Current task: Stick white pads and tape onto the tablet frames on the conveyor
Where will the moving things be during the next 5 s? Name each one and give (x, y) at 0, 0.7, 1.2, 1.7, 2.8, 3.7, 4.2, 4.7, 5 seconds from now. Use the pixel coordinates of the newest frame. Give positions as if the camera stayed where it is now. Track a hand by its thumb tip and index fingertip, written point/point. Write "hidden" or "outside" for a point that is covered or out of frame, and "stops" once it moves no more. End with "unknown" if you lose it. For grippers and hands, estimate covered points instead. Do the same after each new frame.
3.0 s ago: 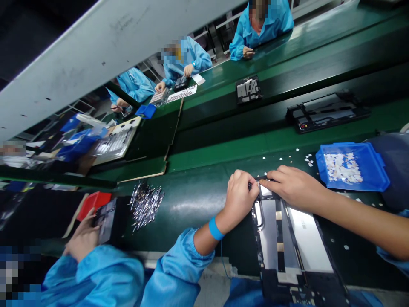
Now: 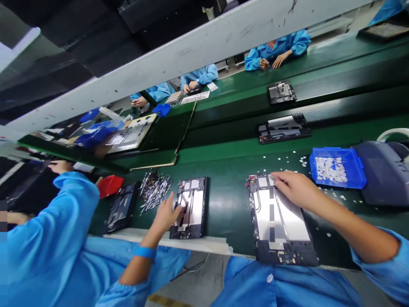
left hand: (185, 202)/(181, 191) (249, 183)/(256, 185) (249, 186)/(254, 189) (253, 185)/(249, 180) stops
right hand: (278, 180)/(271, 176) (267, 175)/(259, 175) (256, 182)/(255, 185) (258, 180)/(256, 185) (315, 169)/(314, 172) (316, 170)/(318, 173) (258, 185)/(258, 189) (261, 184)/(261, 189) (302, 176)/(303, 179)

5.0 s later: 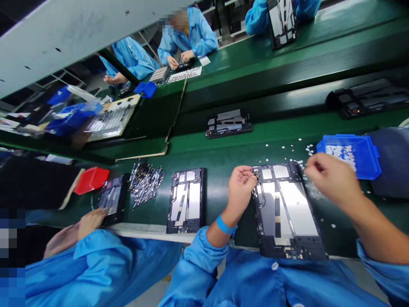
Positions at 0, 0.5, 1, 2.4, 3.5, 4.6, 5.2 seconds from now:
small piece of pale tape: hidden hidden hidden hidden hidden outside (266, 175)
left hand: (256, 177)/(250, 170) (246, 178)/(252, 173) (250, 178)/(256, 171) (245, 180)/(253, 171) (248, 184)/(254, 177) (251, 188)/(254, 182) (267, 178)/(262, 175)
right hand: (312, 168)/(313, 171) (266, 165)/(271, 174) (262, 166)/(268, 173) (273, 176)/(257, 174) (270, 177)/(258, 174) outside (268, 176)/(268, 182)

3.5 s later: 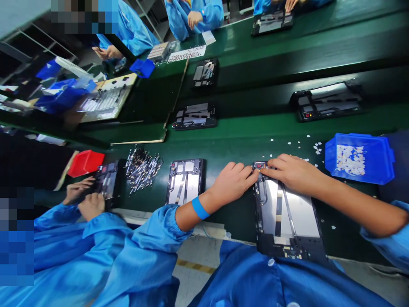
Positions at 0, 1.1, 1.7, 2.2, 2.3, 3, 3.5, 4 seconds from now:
small piece of pale tape: hidden outside (271, 173) (262, 165) (262, 164) hidden hidden hidden
left hand: (250, 179)/(256, 173) (253, 185)/(257, 178) (273, 177)/(266, 172) (251, 177)/(252, 181) (252, 180)/(253, 183) (253, 182)/(259, 179) (257, 171)/(258, 174) (260, 164)/(262, 167)
right hand: (273, 174)/(260, 170) outside (273, 174)/(272, 180) (281, 170)/(271, 166) (280, 169)/(268, 164) (278, 168)/(266, 164) stops

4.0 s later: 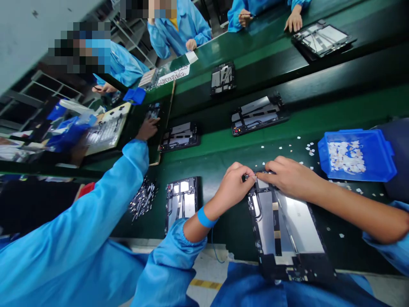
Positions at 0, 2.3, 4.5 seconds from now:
black tablet frame with silver plate: (286, 226) (286, 226) outside
left hand: (252, 177)/(254, 180) (251, 176)/(250, 174) outside/(389, 203)
right hand: (273, 177)/(257, 176) (272, 179)/(259, 176) outside

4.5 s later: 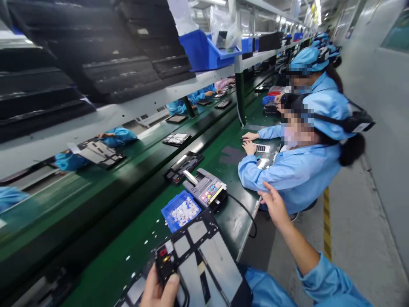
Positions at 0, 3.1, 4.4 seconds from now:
black tablet frame with silver plate: (203, 273) (212, 257) (217, 281)
left hand: (183, 259)/(174, 245) (199, 250)/(187, 236) (194, 259)/(188, 244)
right hand: (267, 190)/(264, 182) outside/(196, 266) (231, 246)/(240, 254)

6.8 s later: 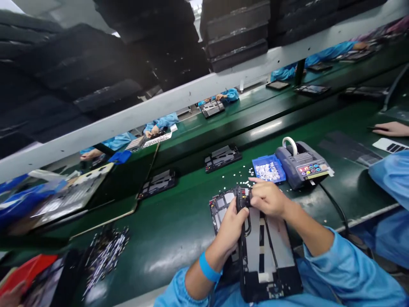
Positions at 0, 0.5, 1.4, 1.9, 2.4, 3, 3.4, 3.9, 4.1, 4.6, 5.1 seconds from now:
black tablet frame with silver plate: (267, 245) (260, 246) (186, 240) (155, 254) (154, 250) stops
left hand: (250, 208)/(250, 195) (246, 211)/(245, 195) (170, 219)/(173, 211) (146, 238)/(146, 233) (210, 210)/(213, 203) (211, 207)/(215, 207) (211, 209)/(213, 208) (213, 210)/(215, 210) (213, 212)/(215, 213) stops
right hand: (253, 212)/(263, 213) (253, 184)/(250, 186) (269, 204)/(277, 216) (254, 210)/(262, 219) (246, 211)/(251, 218) (228, 202)/(227, 204) (215, 205)/(215, 209) (216, 204)/(216, 207) (215, 207)/(215, 209) stops

